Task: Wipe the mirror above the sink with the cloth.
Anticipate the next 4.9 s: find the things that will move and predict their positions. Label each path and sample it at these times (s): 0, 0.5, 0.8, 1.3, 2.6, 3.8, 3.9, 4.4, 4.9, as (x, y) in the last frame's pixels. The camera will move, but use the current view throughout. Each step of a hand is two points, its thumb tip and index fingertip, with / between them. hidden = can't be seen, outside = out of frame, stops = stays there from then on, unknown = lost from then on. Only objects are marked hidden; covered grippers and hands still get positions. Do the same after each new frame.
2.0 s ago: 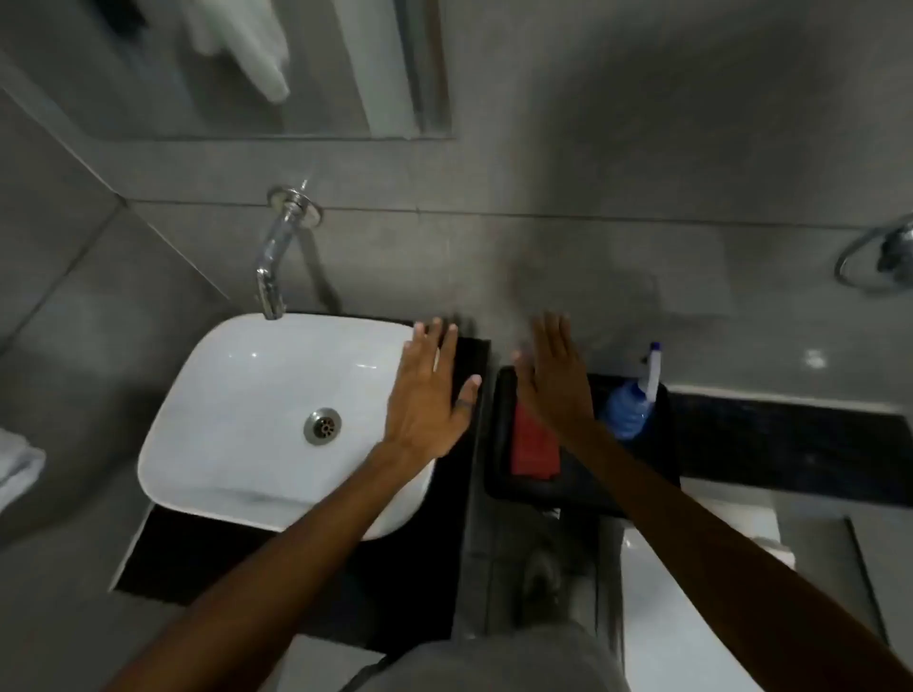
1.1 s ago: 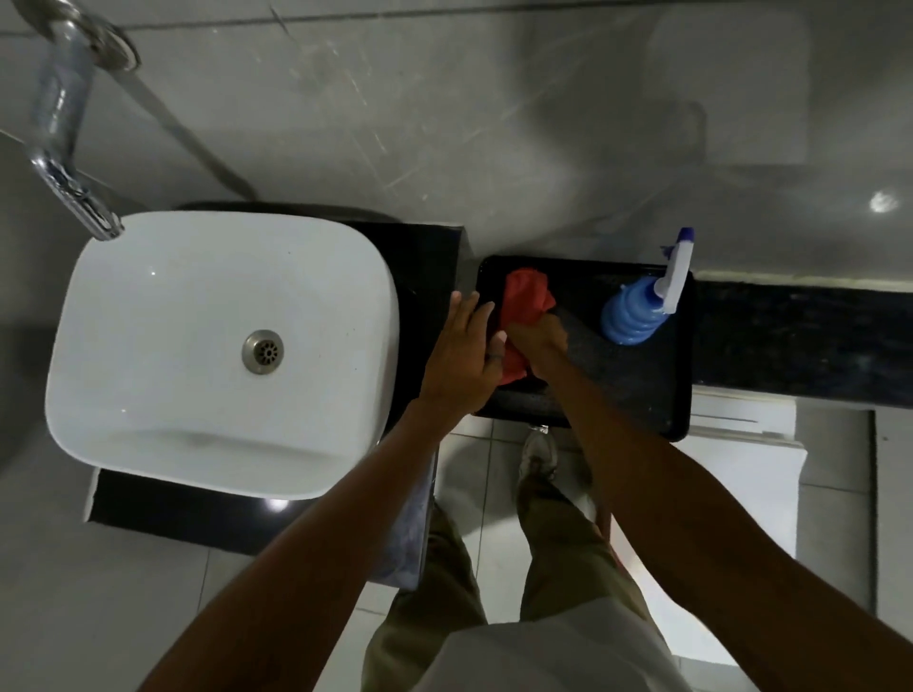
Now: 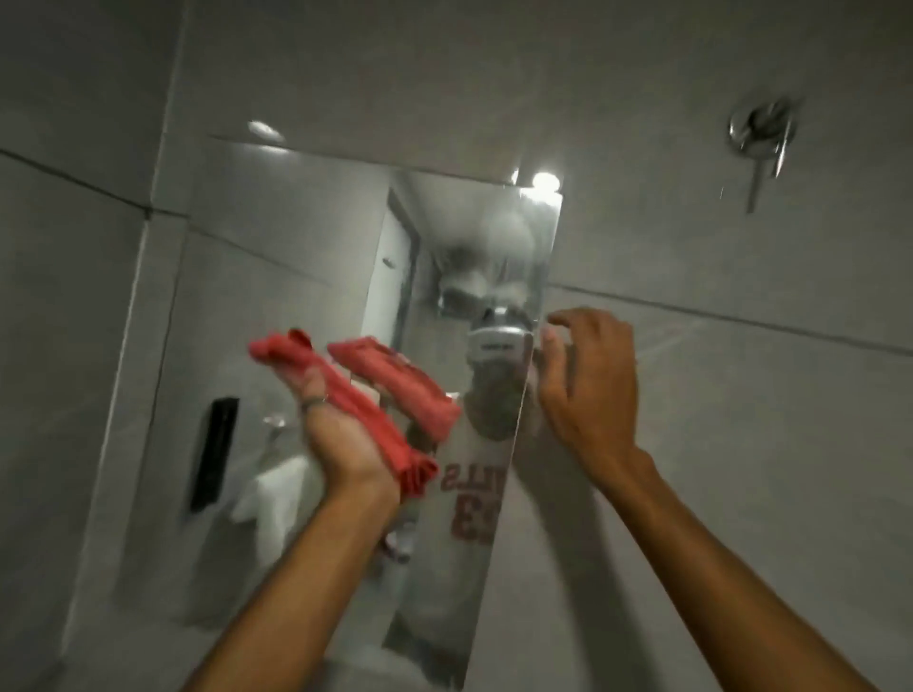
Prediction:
red cloth: (347, 404) (428, 188) (482, 258) (525, 226) (512, 174) (486, 259) (491, 320) (446, 625) (507, 312)
left hand: (313, 361)/(351, 328) (475, 181)/(433, 128) (526, 287)/(522, 222) (563, 252)/(546, 189) (526, 201)/(545, 139) (532, 272)/(506, 214) (537, 335)/(512, 279) (471, 670)/(463, 614) (549, 333)/(530, 273)
right hand: (557, 334)/(552, 324) (570, 287)/(594, 237) (575, 285)/(594, 238) (587, 283)/(606, 239) (587, 292)/(609, 243) (577, 297)/(602, 246) (566, 320)/(590, 272) (537, 493)/(563, 444) (570, 365)/(594, 319)

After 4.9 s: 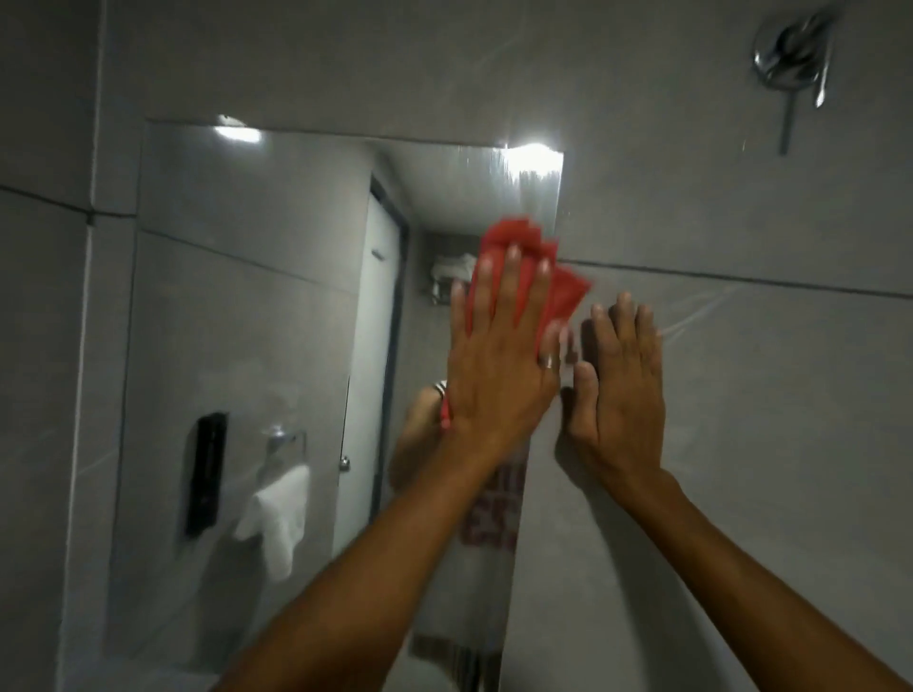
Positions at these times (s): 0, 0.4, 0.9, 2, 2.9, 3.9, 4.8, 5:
red cloth: (514, 307) (505, 182) (220, 167) (197, 542) (353, 526) (369, 155) (491, 460) (484, 568)
left hand: (559, 326)/(534, 260) (540, 215)/(523, 139) (227, 162)/(203, 104) (226, 554)/(184, 512) (366, 548)/(351, 494) (401, 146)/(355, 76) (521, 495)/(508, 436) (485, 636)/(495, 552)
right hand: (586, 361)/(608, 307) (531, 246)/(558, 184) (317, 186)/(340, 118) (334, 471)/(342, 400) (502, 486)/(504, 418) (572, 271)/(597, 209) (610, 410)/(629, 350) (612, 470)/(625, 405)

